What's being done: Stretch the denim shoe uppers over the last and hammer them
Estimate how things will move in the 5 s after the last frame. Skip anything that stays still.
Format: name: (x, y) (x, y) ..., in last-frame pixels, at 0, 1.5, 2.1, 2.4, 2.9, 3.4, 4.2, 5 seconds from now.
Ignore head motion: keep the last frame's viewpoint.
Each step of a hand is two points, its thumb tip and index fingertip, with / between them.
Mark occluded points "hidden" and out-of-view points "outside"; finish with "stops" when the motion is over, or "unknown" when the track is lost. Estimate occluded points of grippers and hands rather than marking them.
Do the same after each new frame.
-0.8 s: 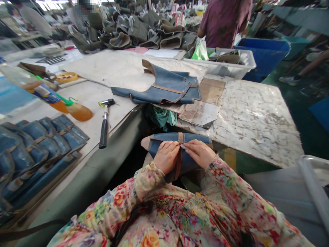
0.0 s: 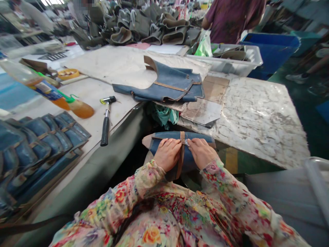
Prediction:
hammer with black grip: (106, 118) (106, 118) (106, 116) (114, 125) (162, 144) (167, 164) (163, 151) (104, 117)
left hand: (180, 151)/(182, 146) (153, 146)/(155, 142) (115, 126)/(109, 122) (115, 141)/(116, 132) (149, 165)/(151, 165) (151, 174)/(151, 174) (149, 170)/(151, 166) (106, 133)/(104, 127)
right hand: (191, 148)/(187, 141) (171, 145)/(168, 142) (196, 158)/(192, 151) (198, 159)/(194, 151) (199, 159)/(194, 151) (199, 159)/(194, 151) (199, 159)/(194, 151) (217, 148)/(215, 148)

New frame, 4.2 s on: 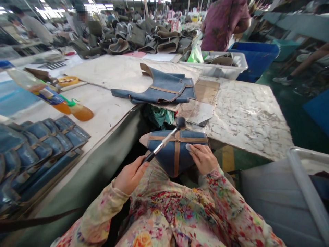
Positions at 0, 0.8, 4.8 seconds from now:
hammer with black grip: (159, 148) (106, 119) (106, 124)
blue denim shoe upper with tan strips: (164, 88) (164, 88) (210, 105)
left hand: (147, 165)/(149, 162) (106, 133)/(104, 128) (134, 78)/(140, 79)
right hand: (193, 154)/(188, 147) (209, 144)/(208, 144) (244, 132)/(248, 123)

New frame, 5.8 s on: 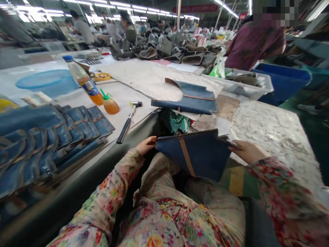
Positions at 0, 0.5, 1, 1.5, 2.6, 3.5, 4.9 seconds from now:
blue denim shoe upper with tan strips: (191, 154) (201, 159) (195, 161) (196, 161) (192, 155) (192, 158) (191, 158)
left hand: (157, 146)/(159, 139) (191, 146)/(196, 137) (202, 158)/(209, 150) (203, 159)/(209, 153) (224, 167)/(223, 160) (189, 156)/(194, 150) (190, 155)/(193, 152)

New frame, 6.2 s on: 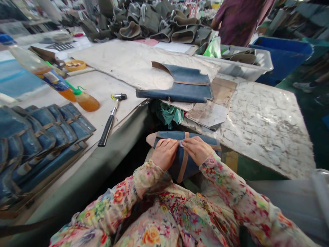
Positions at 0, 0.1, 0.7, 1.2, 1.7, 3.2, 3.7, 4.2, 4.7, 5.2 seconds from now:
hammer with black grip: (112, 116) (112, 116) (112, 116) (112, 116) (112, 116) (167, 150) (168, 159) (169, 153) (182, 155) (180, 148)
left hand: (177, 149)/(180, 144) (175, 149)/(179, 143) (157, 145)/(158, 140) (158, 145)/(159, 139) (155, 142)/(156, 139) (155, 169)/(158, 167) (157, 169)/(157, 169) (157, 168)/(158, 167) (171, 165)/(170, 165) (168, 163)/(168, 161)
right hand: (186, 147)/(181, 144) (184, 147)/(179, 143) (163, 143)/(158, 140) (168, 143)/(164, 141) (190, 148)/(184, 144) (205, 159)/(200, 151) stops

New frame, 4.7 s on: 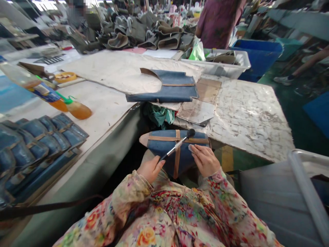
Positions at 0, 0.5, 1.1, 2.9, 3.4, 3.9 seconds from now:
hammer with black grip: (172, 151) (170, 145) (96, 114) hidden hidden (98, 121)
blue denim shoe upper with tan strips: (177, 152) (177, 151) (176, 151) (270, 86) outside outside
left hand: (163, 162)/(163, 162) (160, 160)/(160, 158) (103, 130)/(98, 122) unknown
right hand: (195, 154)/(191, 146) (195, 154)/(190, 147) (198, 150)/(196, 140) unknown

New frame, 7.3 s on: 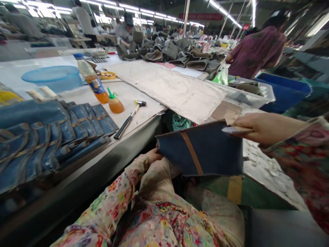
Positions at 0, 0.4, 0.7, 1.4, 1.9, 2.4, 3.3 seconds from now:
blue denim shoe upper with tan strips: (200, 150) (199, 165) (198, 166) (197, 163) stops
left hand: (164, 157)/(165, 151) (163, 141)/(164, 137) (189, 148)/(194, 144) (207, 164)/(212, 159) (222, 171)/(223, 164) (224, 171)/(224, 164) (196, 162)/(200, 155)
right hand: (226, 136)/(238, 137) (236, 162)/(231, 160) (229, 170)/(225, 165) (226, 182)/(226, 169) (232, 181)/(234, 168) (235, 173)/(232, 163) (205, 164)/(201, 156)

